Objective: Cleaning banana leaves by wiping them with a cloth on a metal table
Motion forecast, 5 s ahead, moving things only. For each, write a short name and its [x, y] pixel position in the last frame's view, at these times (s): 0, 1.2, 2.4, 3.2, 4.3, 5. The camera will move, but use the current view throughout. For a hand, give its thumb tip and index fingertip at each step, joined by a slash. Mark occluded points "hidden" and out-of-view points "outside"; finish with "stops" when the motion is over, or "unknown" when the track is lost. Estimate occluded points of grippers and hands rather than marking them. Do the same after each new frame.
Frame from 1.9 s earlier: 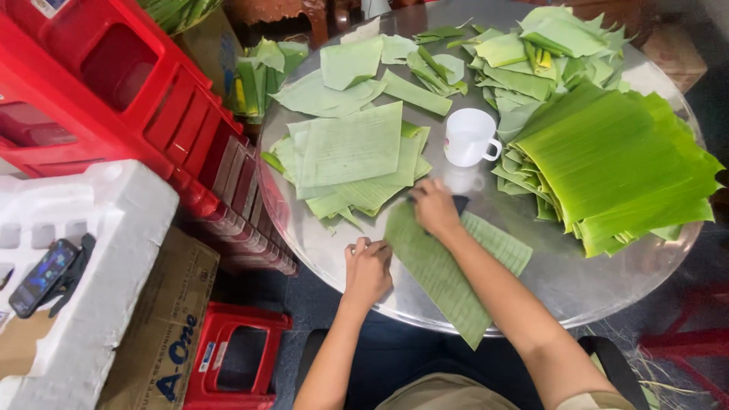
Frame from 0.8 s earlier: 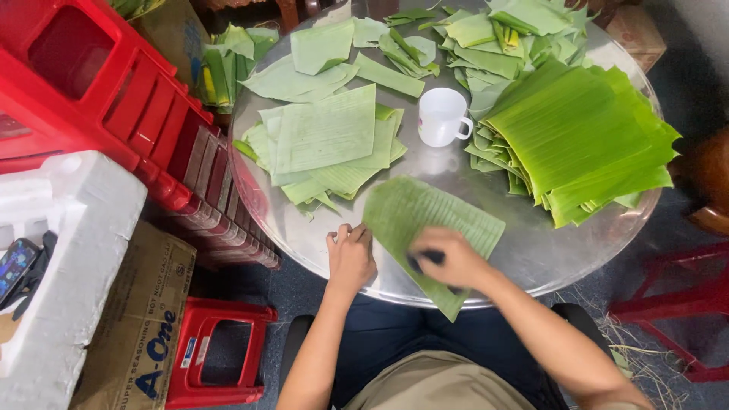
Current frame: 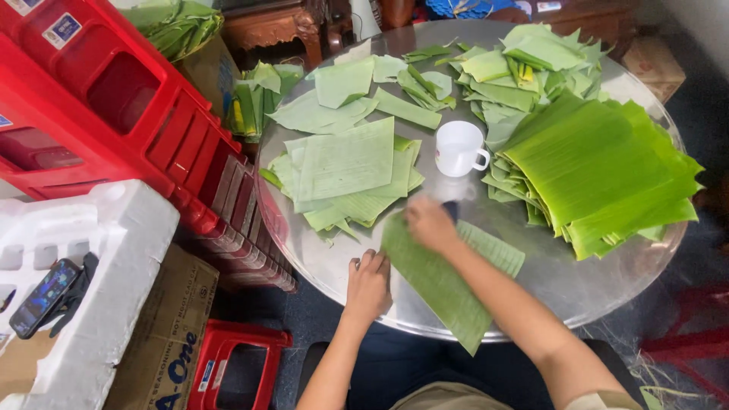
dark blue cloth: [449, 211] [416, 245] [429, 216] [446, 263] [448, 248] [455, 258]
left hand: [382, 278]/[388, 261] [381, 276]/[384, 264] [383, 272]/[387, 273] [380, 279]/[387, 269] [406, 283]/[407, 278] [407, 287]/[409, 277]
right hand: [408, 220]/[403, 220] [386, 245]/[386, 234] [389, 227]/[393, 228] [406, 281]/[405, 276] [407, 266]/[401, 256] [419, 270]/[417, 267]

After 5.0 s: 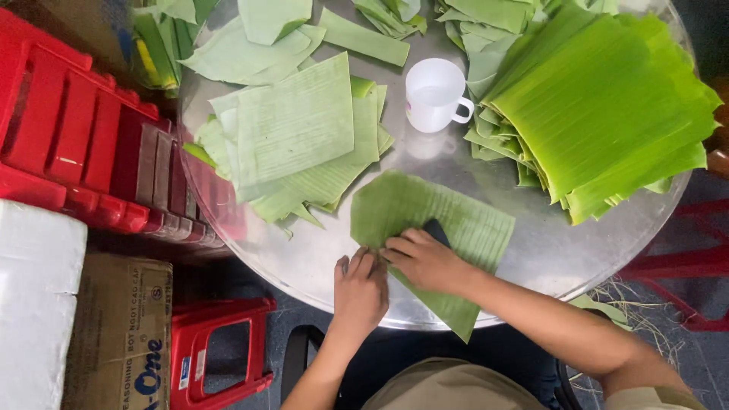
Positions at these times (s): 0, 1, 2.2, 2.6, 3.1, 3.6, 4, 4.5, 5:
dark blue cloth: [434, 233] [488, 205] [487, 284] [499, 283] [514, 242] [508, 298] [539, 236] [490, 220] [484, 205]
left hand: [382, 276]/[384, 262] [383, 278]/[384, 260] [402, 296]/[401, 283] [467, 345]/[454, 317] [463, 340]/[453, 317] [459, 339]/[452, 317] [462, 336]/[452, 318] [469, 338]/[453, 319] [474, 341]/[453, 318]
right hand: [395, 253]/[392, 248] [433, 223]/[429, 217] [441, 318]/[431, 308] [454, 305]/[447, 300] [480, 255]/[471, 262] [472, 337]/[461, 331] [481, 245]/[479, 241] [438, 234]/[438, 244] [427, 221]/[427, 218]

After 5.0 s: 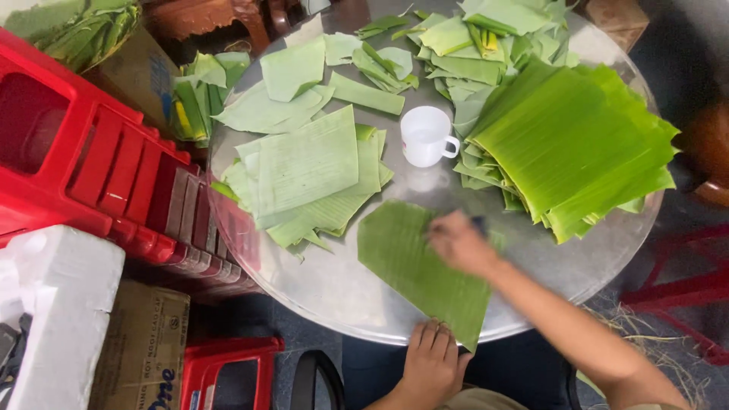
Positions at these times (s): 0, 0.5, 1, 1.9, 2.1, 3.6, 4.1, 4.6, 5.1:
dark blue cloth: [476, 227] [442, 204] [537, 264] [532, 312] [445, 301] [437, 249] [504, 279] [477, 265] [458, 268]
left hand: [472, 352]/[452, 331] [468, 345]/[460, 331] [463, 344]/[467, 331] [351, 262]/[355, 260] [348, 278]/[345, 277] [333, 286]/[337, 278] [341, 281]/[342, 275] [398, 290]/[395, 276] [403, 291]/[400, 274]
right hand: [425, 243]/[426, 240] [401, 213]/[398, 206] [491, 287]/[485, 275] [515, 305]/[508, 293] [429, 303]/[424, 292] [385, 264]/[383, 258] [451, 296]/[444, 291] [432, 274]/[430, 273] [416, 284]/[411, 282]

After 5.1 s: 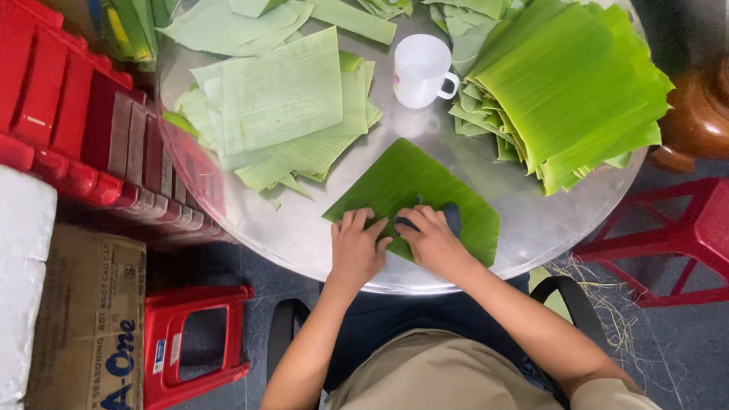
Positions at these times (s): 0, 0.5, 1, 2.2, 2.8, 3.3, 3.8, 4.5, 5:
trimmed green banana leaf: [417, 207] [417, 207] [417, 207] [417, 207] [419, 203] [418, 210] [557, 151] [571, 63] [567, 67]
dark blue cloth: [447, 219] [457, 211] [449, 215] [435, 206] [406, 204] [534, 267] [530, 346] [540, 320] [534, 227]
left hand: [388, 241]/[385, 225] [386, 245]/[384, 224] [388, 247]/[385, 225] [382, 251]/[371, 195] [329, 216]/[329, 202] [331, 211]/[337, 199] [476, 114]/[494, 111] [476, 84]/[463, 80] [272, 207]/[266, 202]
right hand: [402, 235]/[397, 232] [412, 229]/[403, 227] [405, 233]/[400, 231] [391, 221]/[383, 219] [358, 221]/[356, 220] [474, 269]/[472, 262] [494, 327]/[491, 331] [515, 304]/[510, 306] [518, 233]/[533, 216]

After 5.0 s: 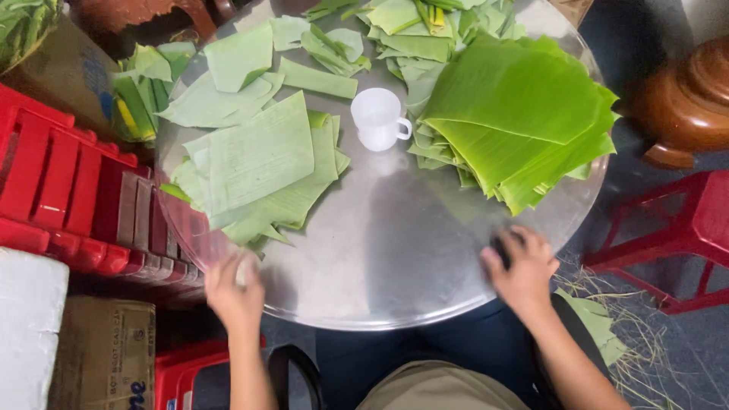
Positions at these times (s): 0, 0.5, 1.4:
dark blue cloth: [503, 249] [402, 222] [611, 251]
left hand: [253, 263]/[247, 259] [349, 352]/[320, 331] [367, 350]/[364, 337]
right hand: [489, 258]/[501, 239] [360, 223]/[349, 212] [627, 230]/[629, 230]

